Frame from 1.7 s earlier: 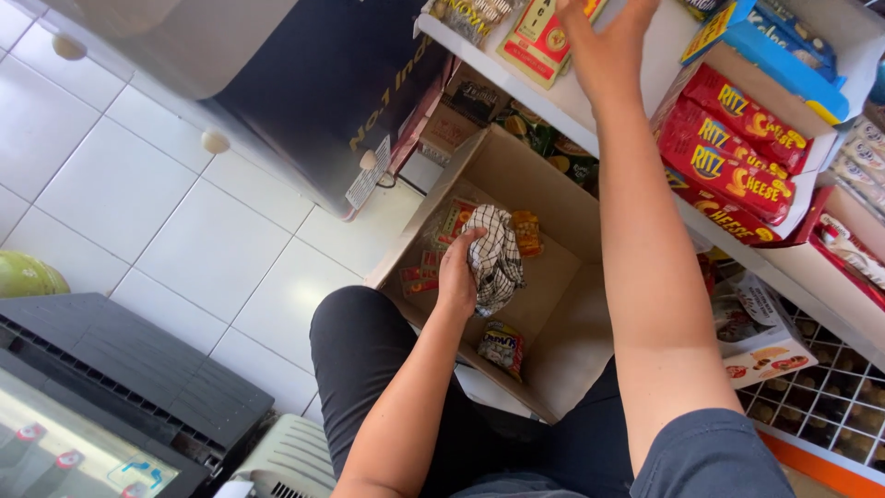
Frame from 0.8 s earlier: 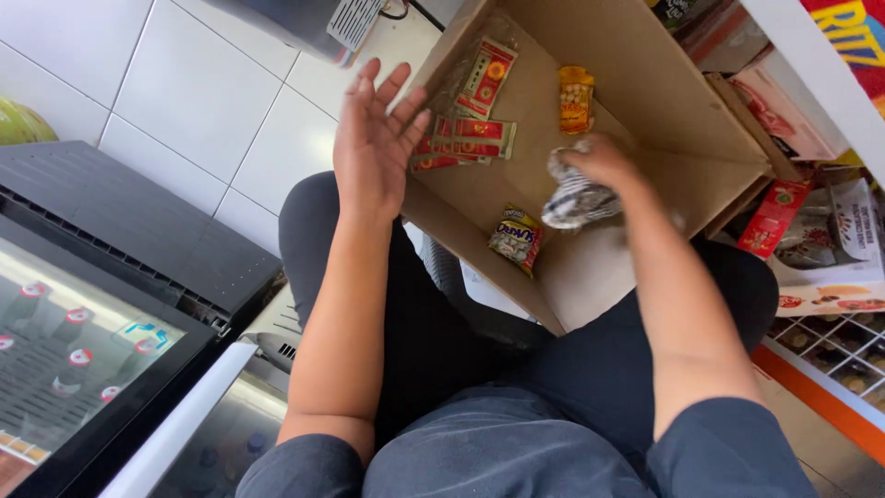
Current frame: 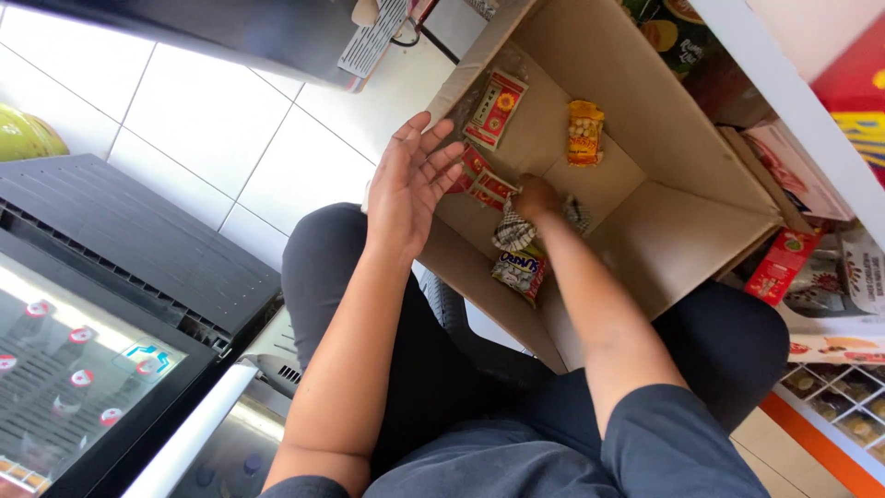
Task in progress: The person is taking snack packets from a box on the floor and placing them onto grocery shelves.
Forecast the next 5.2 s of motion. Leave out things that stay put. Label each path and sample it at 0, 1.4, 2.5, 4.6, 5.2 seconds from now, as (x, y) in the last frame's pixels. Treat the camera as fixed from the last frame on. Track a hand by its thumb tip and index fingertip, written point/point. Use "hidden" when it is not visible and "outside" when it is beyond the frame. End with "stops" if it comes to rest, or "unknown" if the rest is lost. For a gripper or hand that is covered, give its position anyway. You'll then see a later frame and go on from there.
black-and-white checkered cloth: (523, 228) (557, 327) (583, 372) (642, 314) (530, 263)
red and cream sunflower seed packet: (492, 190) (569, 406) outside hidden hidden
left hand: (410, 134)/(428, 114) (521, 256)/(547, 249) (601, 290)/(606, 247) unknown
right hand: (513, 198)/(516, 181) (557, 305)/(574, 276) (583, 333)/(593, 288) (654, 269)/(650, 273) (500, 224)/(522, 186)

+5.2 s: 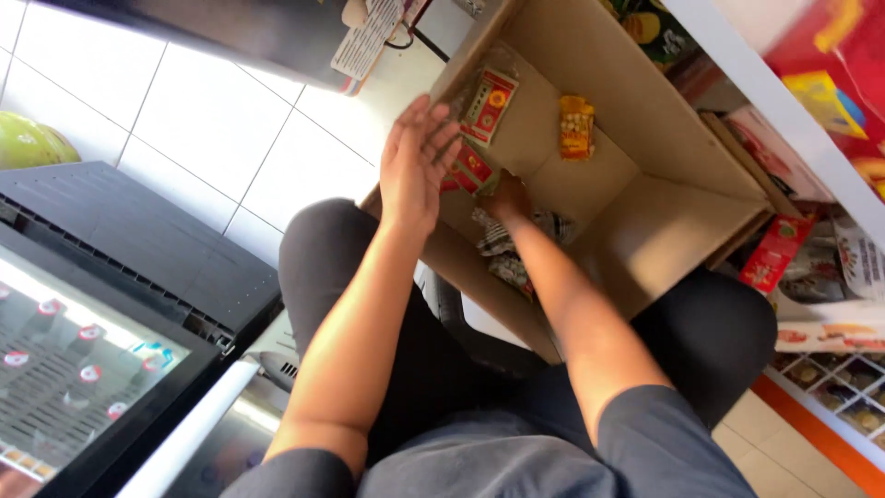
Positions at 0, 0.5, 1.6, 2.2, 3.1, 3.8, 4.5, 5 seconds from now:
black-and-white checkered cloth: (509, 238) (521, 220) (581, 308) (608, 322) (557, 358) (560, 348) (558, 345) (571, 327)
red and cream sunflower seed packet: (470, 169) (465, 161) (523, 269) (555, 320) (646, 310) outside outside hidden
left hand: (420, 117)/(430, 97) (413, 108)/(419, 88) (503, 219)/(519, 206) (505, 230)/(539, 190) (580, 275)/(577, 271) outside outside (562, 113)/(528, 102)
right hand: (479, 200)/(499, 164) (464, 188)/(485, 164) (577, 284)/(602, 256) (636, 318)/(635, 305) (584, 302)/(579, 281) (562, 306)/(562, 286) (557, 305)/(559, 284) (606, 273)/(603, 270)

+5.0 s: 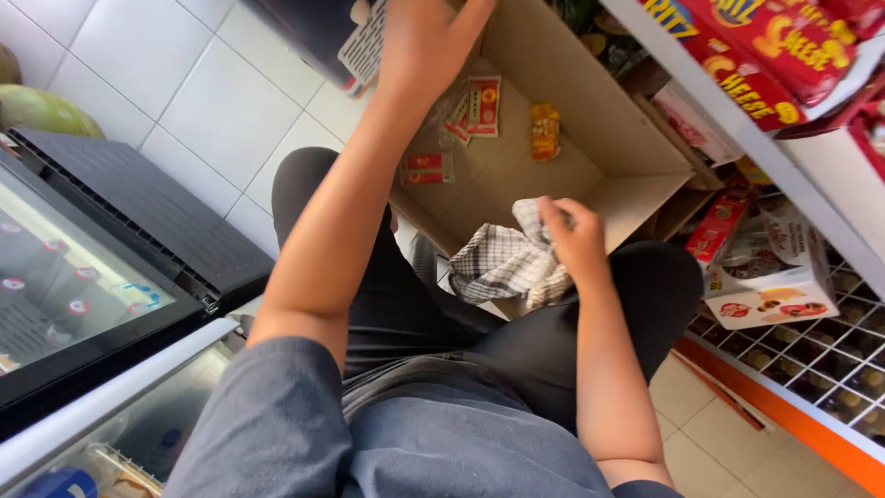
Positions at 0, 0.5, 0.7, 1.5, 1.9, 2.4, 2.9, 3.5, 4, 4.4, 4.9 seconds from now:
black-and-white checkered cloth: (512, 260) (505, 252) (508, 211) (507, 189) (502, 207) (469, 132) (486, 218) (498, 212) stops
red and cream sunflower seed packet: (429, 169) (429, 169) (434, 157) (464, 93) (432, 94) (417, 51) (450, 117) (438, 106) outside outside outside
left hand: (476, 7)/(457, 8) (375, 45)/(393, 41) (361, 42)/(380, 39) (451, 77)/(405, 43) (416, 59)/(439, 48) (384, 32)/(424, 9) (442, 63)/(474, 50) (424, 52)/(459, 53) (399, 39)/(458, 40) (431, 46)/outside outside
right hand: (541, 206)/(542, 212) (464, 188)/(466, 160) (431, 171)/(438, 156) (478, 134)/(492, 117) (463, 127)/(471, 119) (445, 133)/(439, 89) (441, 141)/(455, 123) (500, 135)/(509, 117) outside outside outside

